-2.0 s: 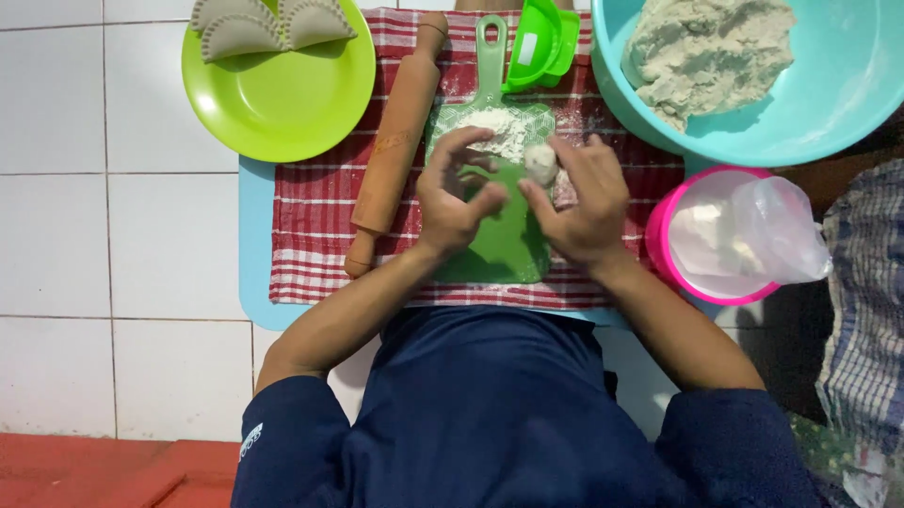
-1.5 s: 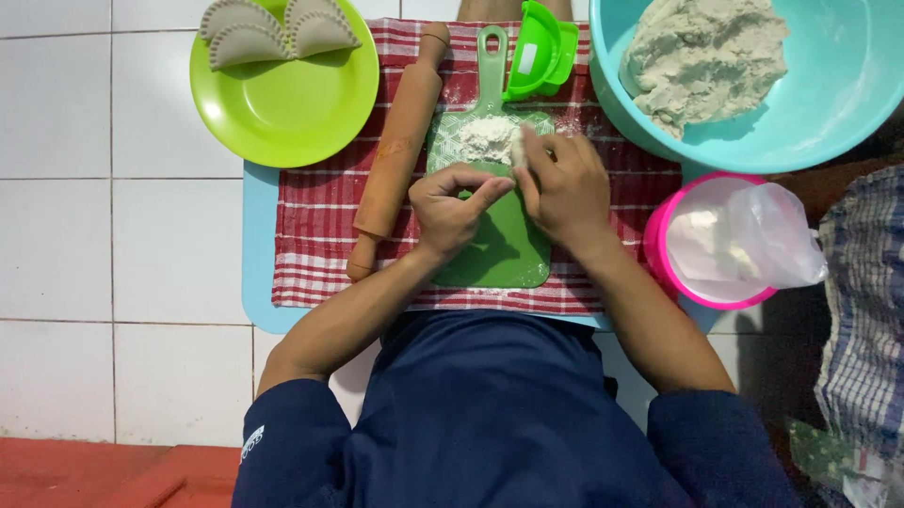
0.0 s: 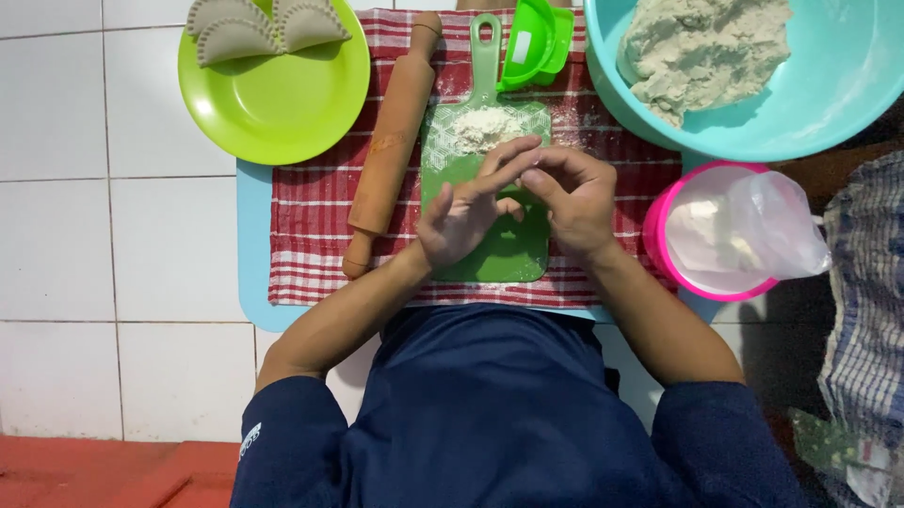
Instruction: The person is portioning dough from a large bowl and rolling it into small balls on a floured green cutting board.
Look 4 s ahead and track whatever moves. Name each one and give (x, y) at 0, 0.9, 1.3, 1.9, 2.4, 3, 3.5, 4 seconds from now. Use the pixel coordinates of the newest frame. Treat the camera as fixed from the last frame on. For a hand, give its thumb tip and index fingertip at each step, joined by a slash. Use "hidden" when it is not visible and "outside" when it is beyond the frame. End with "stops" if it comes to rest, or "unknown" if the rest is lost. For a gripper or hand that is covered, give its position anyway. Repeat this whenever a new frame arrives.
left hand: (440, 189)/(540, 148) (413, 180)/(545, 146) (480, 275)/(545, 166) (496, 284)/(541, 160) (493, 274)/(548, 162) (482, 184)/(509, 184) (496, 194)/(509, 188) (493, 204)/(504, 199)
right hand: (527, 176)/(525, 161) (536, 189)/(545, 173) (483, 248)/(495, 256) (494, 257)/(504, 259) (505, 253)/(519, 256) (604, 120)/(620, 120) (773, 58)/(793, 74) outside

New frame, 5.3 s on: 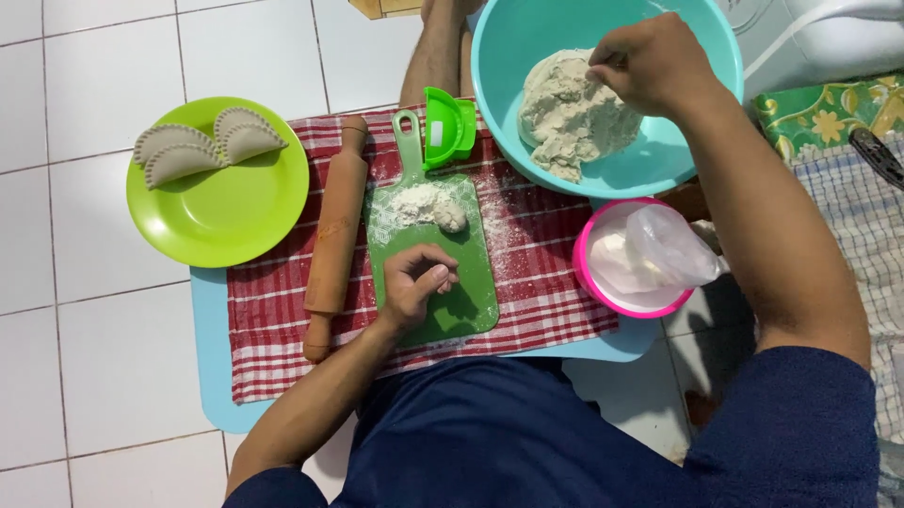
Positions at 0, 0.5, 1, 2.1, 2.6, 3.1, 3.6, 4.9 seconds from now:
left hand: (443, 272)/(452, 266) (443, 275)/(453, 267) (445, 276)/(452, 269) (447, 277)/(454, 271) (446, 271)/(453, 266) (444, 244)/(435, 241) (423, 243)/(425, 240) (434, 248)/(435, 248)
right hand: (600, 72)/(598, 59) (622, 96)/(596, 109) (568, 112)/(567, 101) (588, 143)/(577, 148) (574, 153)/(557, 115) (463, 251)/(461, 208) (457, 225)/(451, 205) (453, 232)/(452, 203)

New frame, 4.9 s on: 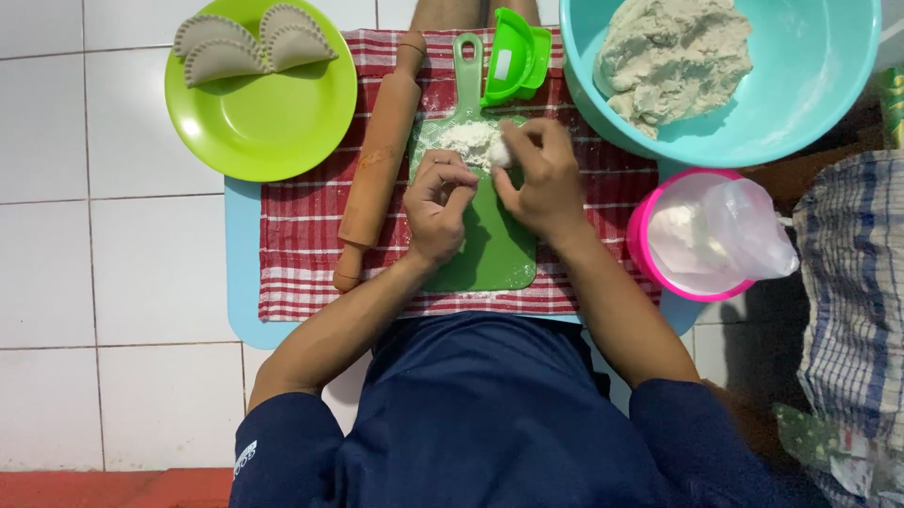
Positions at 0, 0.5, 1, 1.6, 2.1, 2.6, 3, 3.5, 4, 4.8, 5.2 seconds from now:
small dough ball: (500, 150) (497, 151) (501, 150) (508, 135) (431, 179) (433, 192) (439, 193) (454, 213) (470, 203) (490, 207) (484, 202)
left hand: (474, 182)/(476, 181) (473, 181)/(477, 182) (476, 184)/(479, 184) (472, 178)/(474, 166) (443, 164)/(453, 156) (458, 173)/(463, 188) (450, 174)/(459, 175) (462, 173)/(461, 208) (502, 205)/(486, 132) (497, 190)/(502, 179) (497, 195)/(485, 163)
right hand: (495, 166)/(500, 131) (492, 168)/(498, 145) (492, 171)/(491, 147) (496, 154)/(518, 126) (492, 165)/(512, 126) (492, 184)/(495, 170) (489, 159)/(493, 112) (489, 140)/(502, 77) (474, 192)/(480, 163) (480, 189)/(485, 160) (485, 185)/(481, 162)

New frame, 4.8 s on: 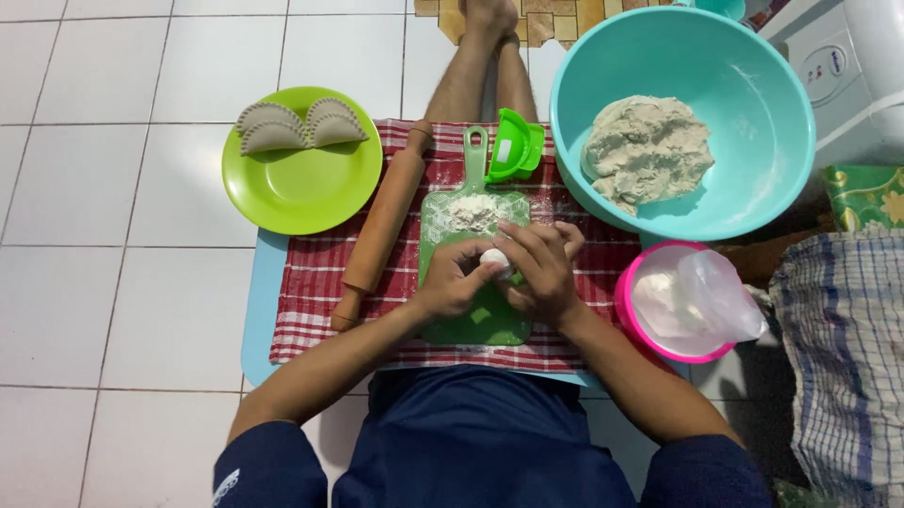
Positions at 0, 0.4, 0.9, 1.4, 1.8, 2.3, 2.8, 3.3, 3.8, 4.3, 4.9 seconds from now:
small dough ball: (494, 262) (489, 261) (485, 258) (482, 260) (483, 255) (483, 256) (469, 276) (451, 255) (456, 259) (462, 260) (498, 261)
left hand: (502, 262)/(506, 255) (502, 270)/(493, 246) (499, 271)/(497, 244) (497, 265)/(505, 249) (502, 272)/(501, 233) (495, 261)/(499, 240) (473, 250)/(495, 252) (498, 263)/(476, 242) (501, 271)/(479, 252) (491, 271)/(481, 232) (460, 224)/(453, 220)
right hand: (488, 262)/(492, 238) (492, 258)/(489, 240) (492, 258)/(486, 242) (488, 261)/(484, 245) (494, 260)/(489, 249) (489, 262)/(489, 249) (476, 280)/(476, 268) (499, 278)/(487, 263) (502, 278)/(502, 278) (490, 279)/(491, 248) (493, 273)/(505, 248)

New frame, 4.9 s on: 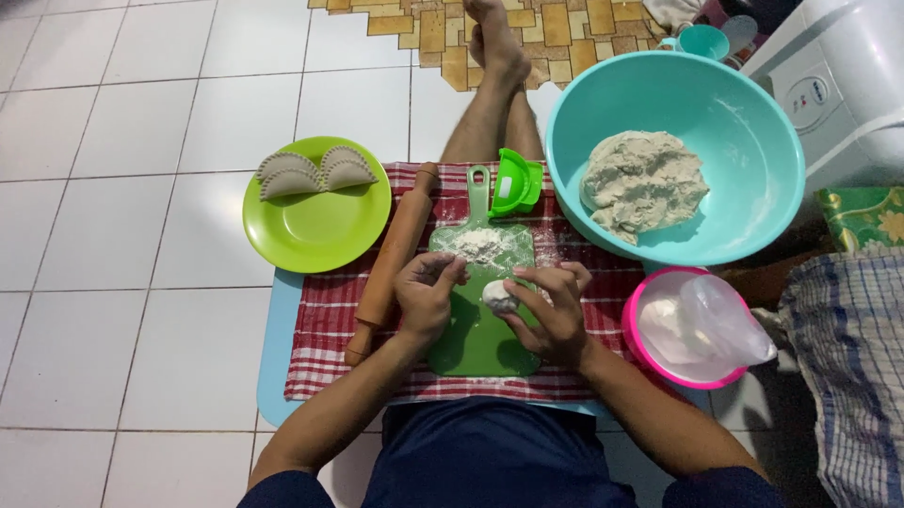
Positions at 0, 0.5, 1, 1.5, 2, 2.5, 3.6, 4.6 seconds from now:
small dough ball: (499, 296) (492, 302) (483, 314) (472, 309) (477, 304) (491, 301) (483, 294) (484, 314)
left hand: (462, 262)/(455, 259) (467, 280)/(487, 268) (497, 334)/(502, 312) (494, 308)/(486, 315) (480, 279)/(495, 273) (501, 309)/(507, 290) (496, 298)/(502, 287) (483, 311)/(494, 287)
right hand: (495, 308)/(504, 284) (490, 312)/(498, 289) (480, 332)/(485, 296) (476, 313)/(476, 300) (474, 322)/(481, 280) (492, 298)/(487, 283) (487, 302)/(487, 280) (478, 318)/(482, 300)

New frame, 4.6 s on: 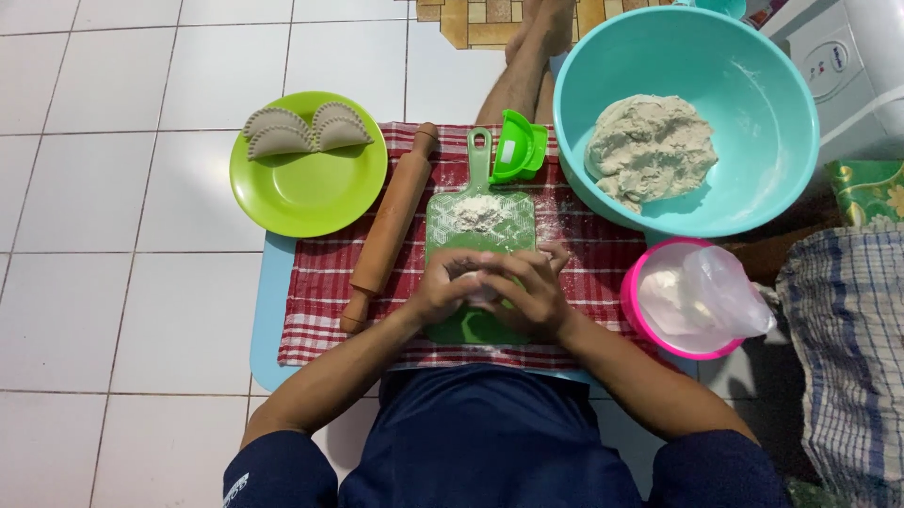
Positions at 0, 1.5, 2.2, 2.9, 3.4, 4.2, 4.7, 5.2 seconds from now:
small dough ball: (480, 289) (470, 276) (480, 279) (484, 280) (489, 272) (485, 265) (488, 276) (490, 271)
left hand: (480, 286)/(491, 262) (465, 242)/(483, 254) (475, 279)/(501, 239) (499, 302)/(502, 253) (502, 290)/(507, 250) (505, 290)/(504, 244) (503, 300)/(502, 242) (497, 285)/(500, 256)
right hand: (475, 293)/(479, 275) (478, 299)/(481, 259) (476, 291)/(480, 264) (474, 287)/(478, 257) (488, 281)/(490, 253) (486, 277)/(485, 255) (482, 289)/(481, 259) (478, 284)/(488, 244)

